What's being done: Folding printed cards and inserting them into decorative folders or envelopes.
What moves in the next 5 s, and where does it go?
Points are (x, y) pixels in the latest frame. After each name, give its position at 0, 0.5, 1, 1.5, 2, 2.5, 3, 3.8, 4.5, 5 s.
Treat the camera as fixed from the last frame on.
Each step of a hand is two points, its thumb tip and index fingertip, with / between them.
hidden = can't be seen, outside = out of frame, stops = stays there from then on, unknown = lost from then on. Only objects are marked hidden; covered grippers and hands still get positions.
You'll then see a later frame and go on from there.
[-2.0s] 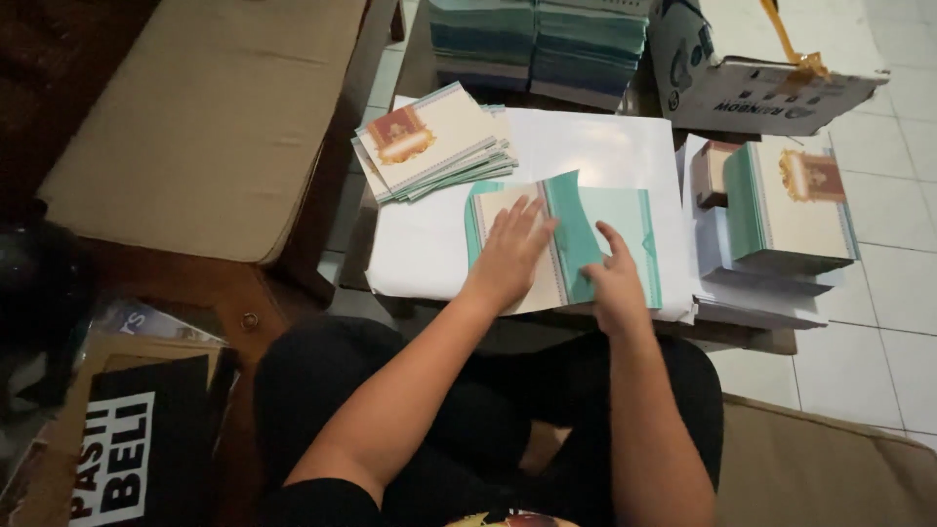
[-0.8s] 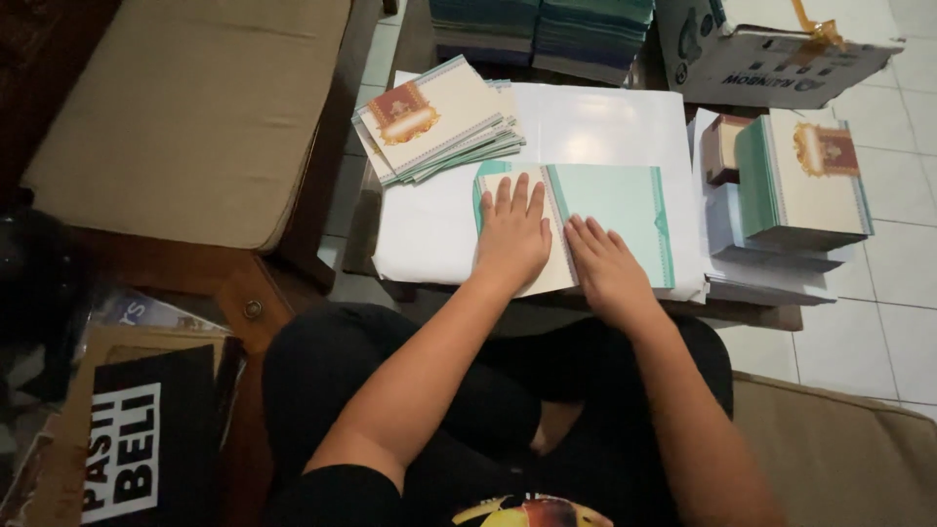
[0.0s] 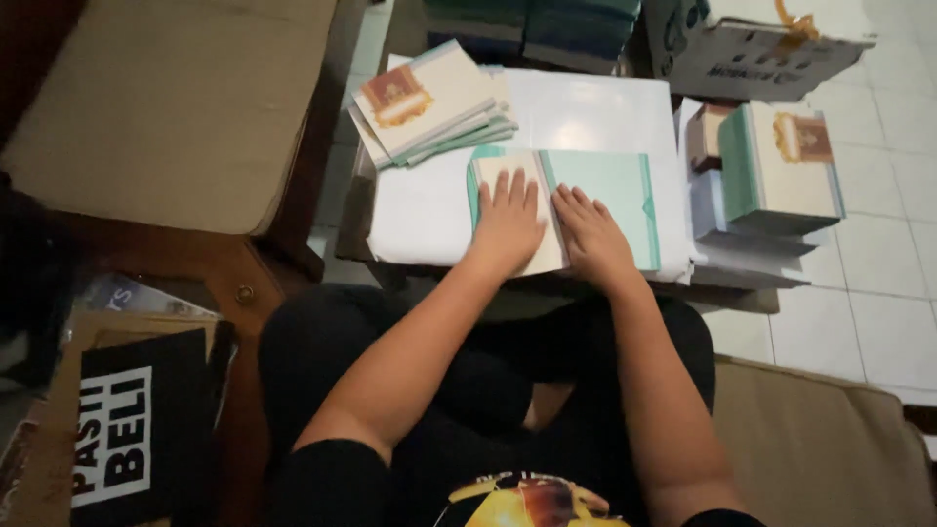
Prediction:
cream and teal printed card: (521, 214) (494, 122) (435, 99) (426, 105) stops
cream and teal printed card: hidden (567, 211) (567, 211) (569, 208) (579, 207) (555, 198) (525, 207) (529, 208) (526, 209) (503, 226)
left hand: (544, 221)/(532, 182) (454, 140)/(460, 128) (399, 126)/(360, 80) (566, 233)/(568, 200) (563, 227)/(570, 209) (558, 184)/(563, 188) (530, 220)/(550, 180) (555, 206)/(550, 176) (552, 212)/(566, 187) (552, 244)/(556, 213)
right hand: (567, 230)/(552, 195) (574, 222)/(566, 199) (574, 226)/(563, 200) (633, 223)/(640, 210) (634, 228)/(663, 187) (570, 252)/(583, 187) (571, 239)/(568, 207) (581, 252)/(572, 218) (599, 204)/(603, 166) (636, 193)/(636, 163)

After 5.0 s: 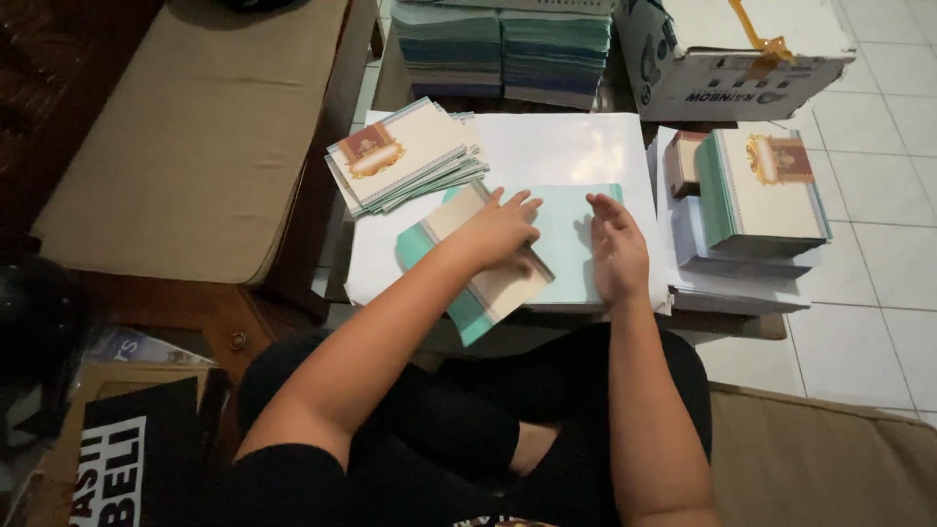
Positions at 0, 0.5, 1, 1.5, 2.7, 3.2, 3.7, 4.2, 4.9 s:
cream and teal printed card: (476, 263) (498, 242) (495, 244) (497, 247) (495, 246) (507, 241) (495, 246) stops
left hand: (525, 278)/(529, 248) (464, 222)/(450, 198) (525, 252)/(516, 216) (515, 244)/(510, 211) (502, 251)/(510, 223) (514, 250)/(529, 237) (515, 248)/(511, 218) stops
right hand: (605, 223)/(603, 193) (555, 253)/(536, 221) (540, 260)/(522, 228) (541, 263)/(527, 229) (517, 269)/(546, 227) (563, 266)/(555, 230) (537, 267)/(537, 246) (545, 272)/(527, 237) (532, 256)/(522, 228)

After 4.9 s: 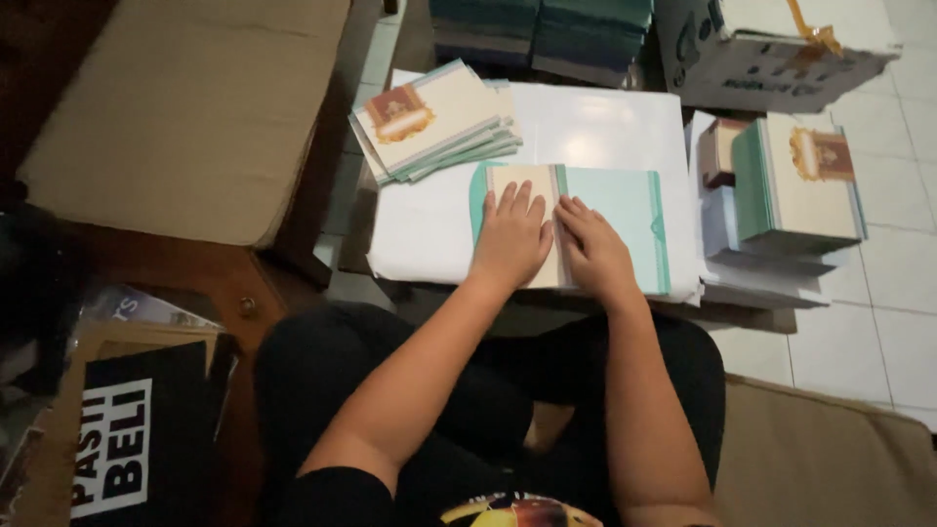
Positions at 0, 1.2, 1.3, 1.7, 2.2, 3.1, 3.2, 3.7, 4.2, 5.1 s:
cream and teal printed card: (527, 225) (453, 113) (429, 123) stops
cream and teal printed card: hidden (571, 223) (571, 223) (570, 224) (569, 219) (530, 224) stops
left hand: (550, 226)/(541, 197) (424, 117)/(390, 94) (494, 160)/(486, 137) (578, 250)/(585, 219) (577, 213)/(577, 213) (541, 212)/(528, 153) (551, 223)/(559, 183) (558, 220)/(565, 189) (569, 194)/(581, 168) (566, 193)/(568, 160)
right hand: (562, 237)/(554, 207) (581, 221)/(569, 211) (574, 225)/(567, 211) (654, 242)/(671, 234) (621, 228)/(595, 219) (572, 248)/(575, 214) (576, 248)/(572, 215) (581, 204)/(573, 172) (591, 265)/(582, 227) (588, 272)/(591, 254)

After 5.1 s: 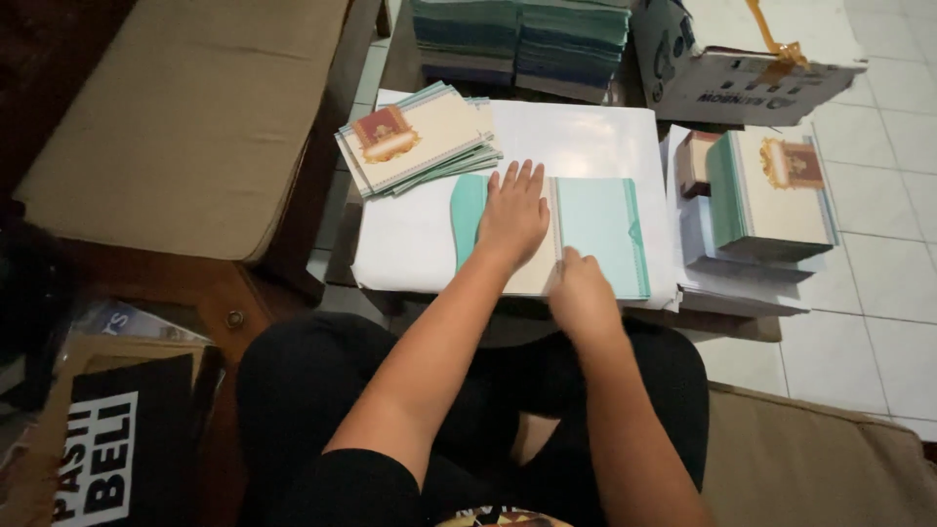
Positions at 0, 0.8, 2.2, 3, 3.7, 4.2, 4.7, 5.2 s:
cream and teal printed card: (507, 236) (549, 228) (496, 246) (495, 245) (515, 236) (497, 241) stops
left hand: (542, 201)/(544, 169) (491, 209)/(495, 204) (511, 233)/(496, 196) (510, 231)/(495, 195) (527, 230)/(542, 216) (518, 222)/(526, 214) (514, 229)/(517, 215) (511, 227)/(514, 214)
right hand: (565, 278)/(569, 261) (636, 221)/(621, 201) (553, 273)/(523, 228) (561, 275)/(531, 242) (566, 255)/(562, 223) (531, 265)/(529, 242) (538, 254)/(526, 224) (550, 264)/(531, 235)

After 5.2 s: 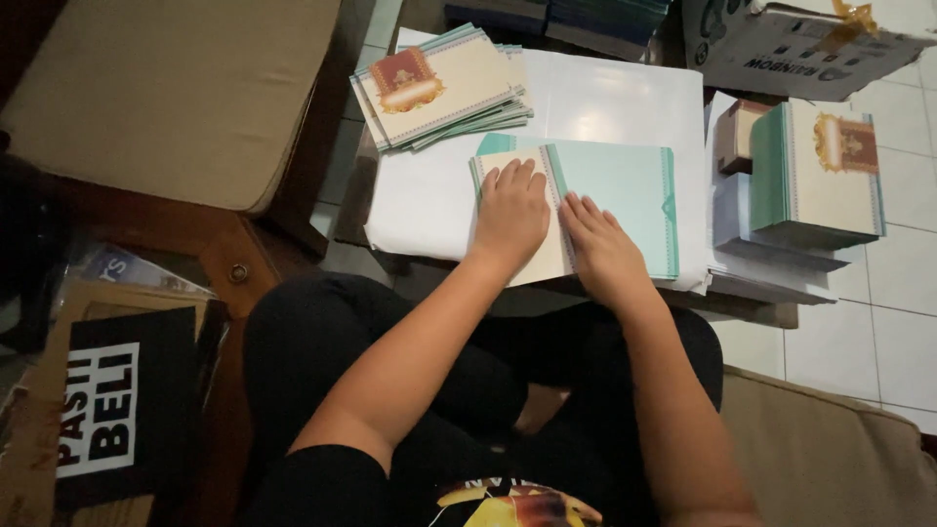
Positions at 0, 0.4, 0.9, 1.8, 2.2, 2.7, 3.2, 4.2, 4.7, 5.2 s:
cream and teal printed card: (521, 217) (523, 217) (527, 210) (435, 82) stops
cream and teal printed card: hidden hidden hidden (575, 205) (578, 202) (566, 219) (580, 224) (591, 182) (566, 212) (563, 210)
stack of unfolded teal cards: (586, 208) (586, 208) (586, 208) (586, 208) (584, 201) (577, 218) (588, 223) (604, 180) (576, 210) (572, 210)
left hand: (539, 195)/(543, 181) (527, 194)/(537, 178) (520, 276)/(534, 229) (391, 92)/(356, 69) (534, 189)/(516, 153) (521, 190)/(486, 150) (506, 176)/(465, 146) (503, 169)/(492, 161) (557, 216)/(551, 176) (584, 234)/(579, 193)
right hand: (577, 237)/(558, 205) (566, 208)/(550, 176) (583, 233)/(567, 203) (569, 222)/(567, 202) (653, 218)/(666, 201) (643, 239)/(668, 237) (671, 238)/(674, 216) (662, 223)/(674, 196) (644, 219)/(648, 204) (636, 224)/(671, 192)

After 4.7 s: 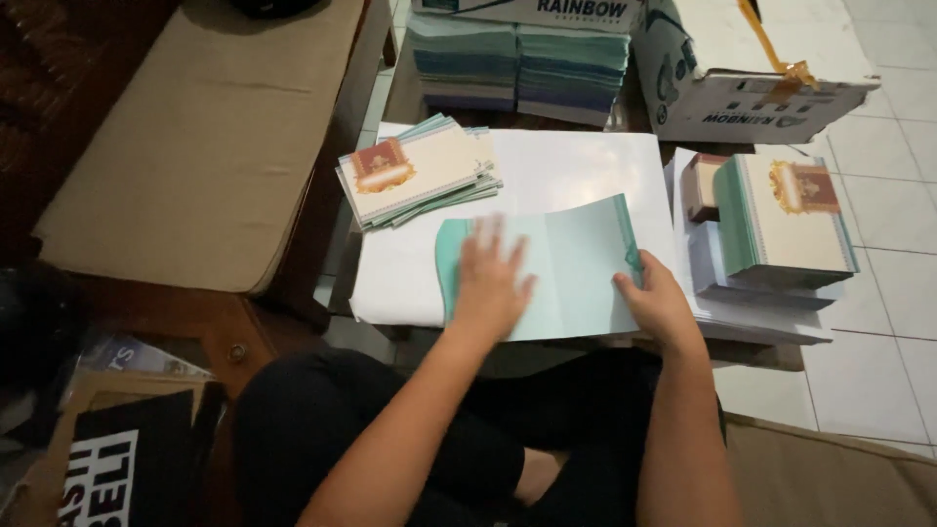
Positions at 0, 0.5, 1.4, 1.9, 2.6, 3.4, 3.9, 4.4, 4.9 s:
cream and teal printed card: (542, 274) (538, 273) (496, 280) (496, 278) (498, 278) (496, 281) (487, 318) (520, 274) (493, 286)
stack of unfolded teal cards: (542, 275) (538, 276) (565, 275) stops
left hand: (533, 279)/(523, 242) (559, 294)/(552, 256) (531, 277)/(520, 241) (538, 251)/(537, 222) (535, 239)/(540, 214) (525, 333)/(551, 262) (523, 321)/(522, 272) (470, 239)/(456, 237) (522, 276)/(515, 239)
right hand: (616, 276)/(620, 260) (607, 282)/(637, 249) (558, 309)/(544, 275) (550, 276)/(541, 242) (554, 277)/(546, 242) (606, 256)/(608, 220) (613, 252)/(606, 223) (578, 262)/(560, 258) (549, 294)/(520, 263)

